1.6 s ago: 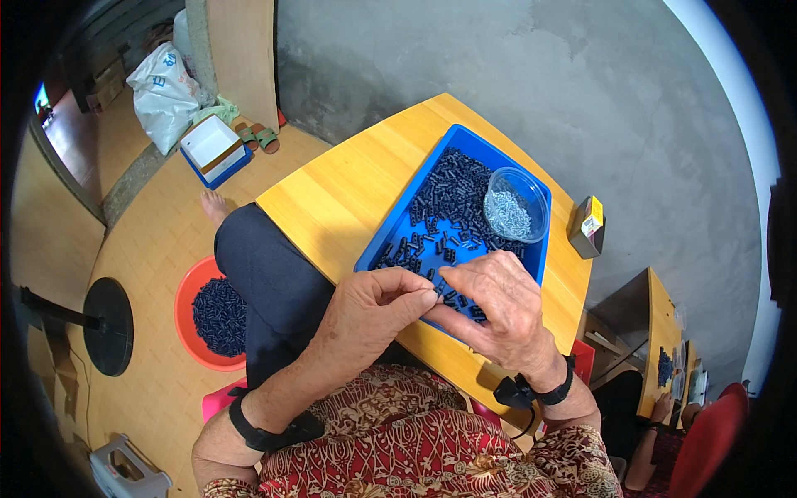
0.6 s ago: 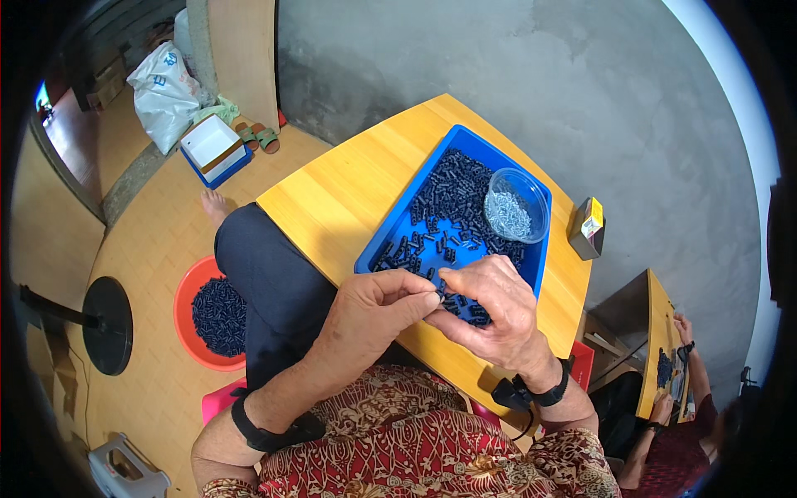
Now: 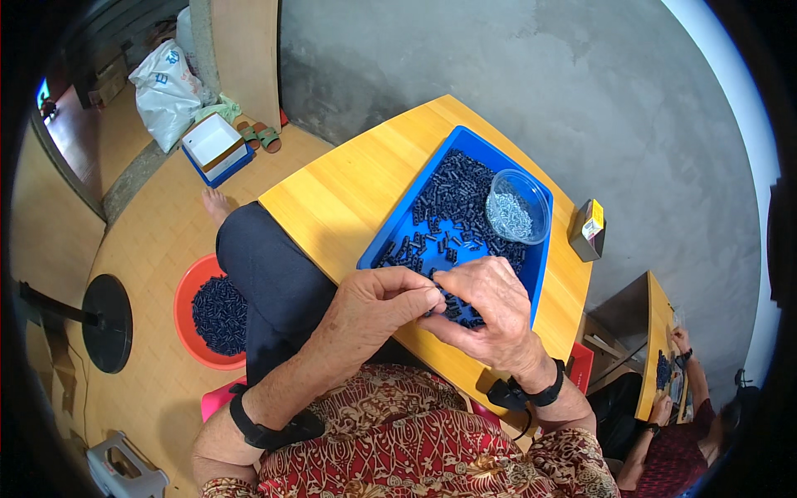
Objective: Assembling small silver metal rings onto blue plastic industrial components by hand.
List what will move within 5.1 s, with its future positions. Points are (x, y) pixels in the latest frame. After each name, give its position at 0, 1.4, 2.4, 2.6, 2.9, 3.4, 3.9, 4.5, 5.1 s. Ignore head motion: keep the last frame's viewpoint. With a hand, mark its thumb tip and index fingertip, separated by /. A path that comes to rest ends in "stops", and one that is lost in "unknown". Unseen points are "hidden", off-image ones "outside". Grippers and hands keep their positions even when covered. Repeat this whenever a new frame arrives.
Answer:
small dark blue plastic component: (440, 293) (436, 295) (213, 272) (188, 267) hidden hidden hidden hidden hidden
left hand: (435, 295)/(441, 302) (431, 296)/(432, 311) (241, 228)/(247, 216) (186, 256)/(187, 245) (187, 268)/(192, 259) (369, 298)/(379, 274) (405, 320)/(412, 295) (403, 294)/(407, 274) (437, 267)/(435, 264)
right hand: (426, 317)/(438, 285) (434, 308)/(442, 292) (459, 280)/(459, 256) (467, 273)/(465, 252) (490, 258)/(492, 243) (494, 256)/(495, 247) (441, 239)/(439, 229) (447, 246)/(442, 234) (447, 279)/(451, 262)

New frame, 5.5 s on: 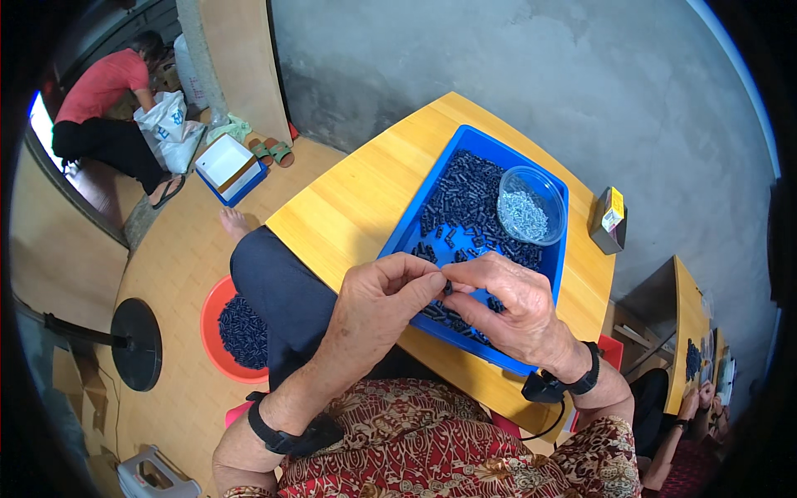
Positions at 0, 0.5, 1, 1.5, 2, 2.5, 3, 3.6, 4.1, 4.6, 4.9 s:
left hand: (442, 281)/(446, 278) (448, 291)/(452, 282) (453, 293)/(456, 290) (451, 293)/(454, 290) (445, 294)/(444, 289) (439, 302)/(433, 293) (440, 304)/(431, 295) (442, 299)/(434, 294) (442, 298)/(436, 293) (444, 301)/(437, 297) (452, 302)/(447, 296)
right hand: (449, 303)/(452, 282) (457, 301)/(458, 283) (454, 304)/(458, 283) (457, 302)/(462, 285) (478, 292)/(481, 261) (475, 277)/(470, 269) (480, 272)/(478, 262) (481, 274)/(473, 263) (475, 271)/(479, 267) (484, 266)/(482, 262) (480, 281)/(472, 271)

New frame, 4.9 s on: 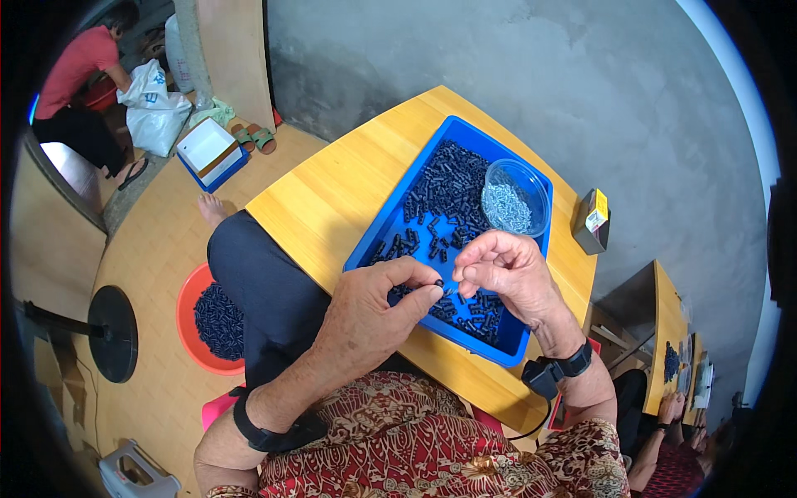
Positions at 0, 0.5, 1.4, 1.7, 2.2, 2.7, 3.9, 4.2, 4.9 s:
small dark blue plastic component: (438, 283) (427, 284) (406, 325) (407, 325) (410, 325) (410, 325) (434, 266) (437, 269) (435, 281)
small silver metal ring: hidden hidden hidden hidden hidden hidden (449, 259) (441, 265) (437, 278)
left hand: (437, 292)/(431, 287) (423, 293)/(416, 285) (399, 335)/(403, 320) (401, 336)/(403, 319) (407, 335)/(406, 321) (408, 334)/(407, 320) (433, 276)/(429, 267) (434, 278)/(430, 269) (432, 291)/(428, 280)
right hand: (465, 272)/(457, 262) (460, 267)/(454, 262) (504, 252)/(501, 240) (471, 234)/(460, 226) (452, 258)/(446, 249) (450, 262)/(445, 253) (458, 259)/(458, 257) (452, 264)/(450, 264) (449, 280)/(449, 275)

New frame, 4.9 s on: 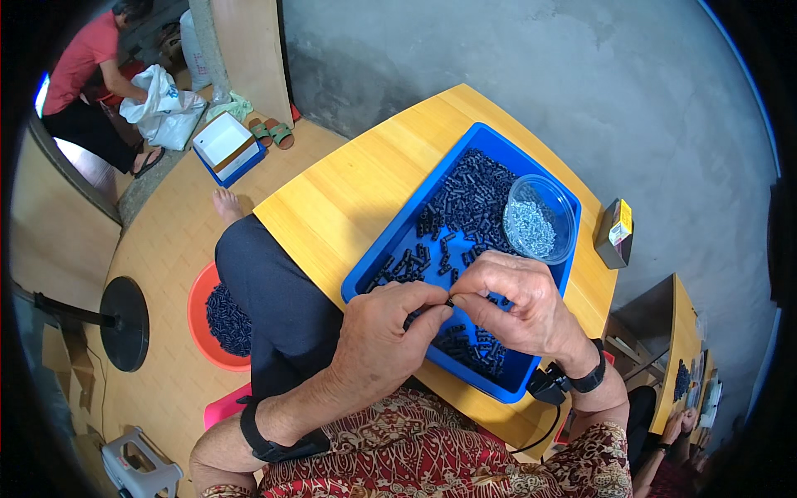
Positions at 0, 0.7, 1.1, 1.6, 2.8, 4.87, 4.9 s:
small dark blue plastic component: (448, 303) (449, 300) (445, 297) (453, 291) (455, 290) (435, 283) (435, 283)
small silver metal ring: (451, 300) hidden hidden (457, 290) hidden (436, 282) (436, 282)
left hand: (445, 313)/(441, 301) (444, 310)/(441, 300) (442, 306)/(439, 294) (446, 301)/(443, 290) (451, 301)/(451, 291) (432, 292)/(429, 282) (432, 292)/(429, 282)
right hand: (463, 303)/(463, 298) (464, 302)/(464, 297) (456, 306)/(455, 296) (457, 308)/(464, 284) (457, 304)/(467, 290) (507, 289)/(503, 278) (507, 289)/(503, 278)

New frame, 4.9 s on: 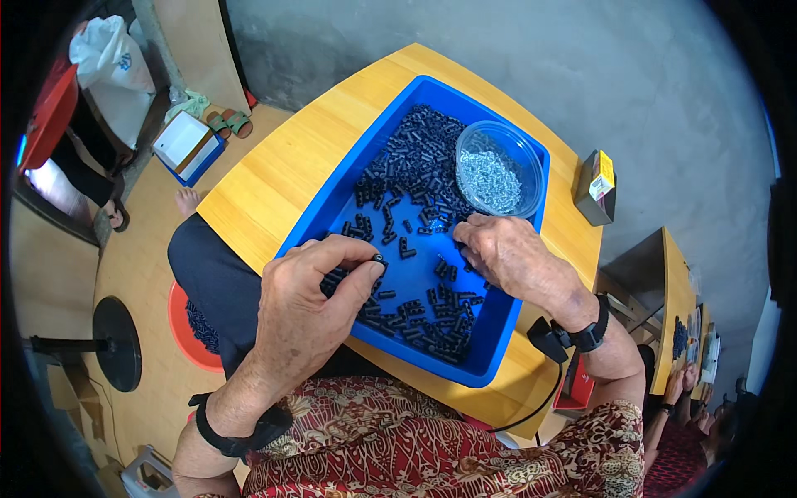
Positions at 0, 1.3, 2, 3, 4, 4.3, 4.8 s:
small dark blue plastic component: (377, 259) (413, 264) (410, 261) (414, 265) (413, 269) stops
small silver metal ring: (379, 258) (415, 264) hidden hidden hidden hidden hidden
small dark blue plastic sleeve: hidden (430, 252) (419, 257) (421, 264) stops
left hand: (375, 270)/(371, 259) (409, 277)/(406, 266) (407, 272)/(404, 264) (410, 281)/(407, 267) (409, 283)/(406, 269) (410, 285)/(406, 270) (405, 283)/(398, 268)
right hand: (475, 255)/(469, 244) (437, 258)/(430, 242) (422, 270)/(419, 250) (429, 259)/(424, 246) (433, 268)/(430, 254) (432, 266)/(431, 255) (423, 272)/(425, 261)

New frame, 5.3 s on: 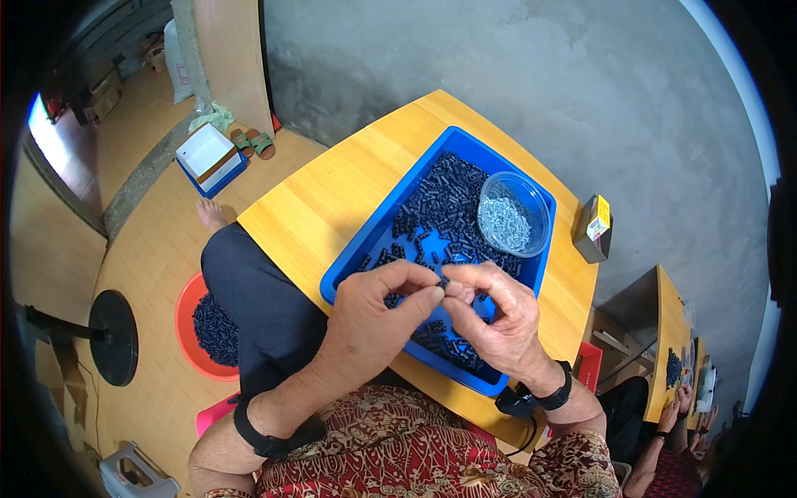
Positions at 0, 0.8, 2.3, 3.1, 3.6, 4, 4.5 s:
small dark blue plastic component: (442, 284) (443, 281) (444, 283) (307, 223) hidden hidden hidden
small dark blue plastic sleeve: (445, 283) (446, 279) (446, 283) (309, 222) hidden hidden hidden
left hand: (438, 294)/(433, 287) (441, 288)/(438, 293) (438, 288)/(436, 298) (296, 235)/(305, 229) (176, 295)/(181, 298) (198, 320)/(201, 321) (183, 299)/(186, 297)
right hand: (445, 302)/(449, 280) (436, 300)/(448, 271) (437, 293)/(449, 287) (446, 282)/(450, 274) (467, 272)/(468, 266) (484, 263)/(485, 257) (488, 268)/(491, 262)

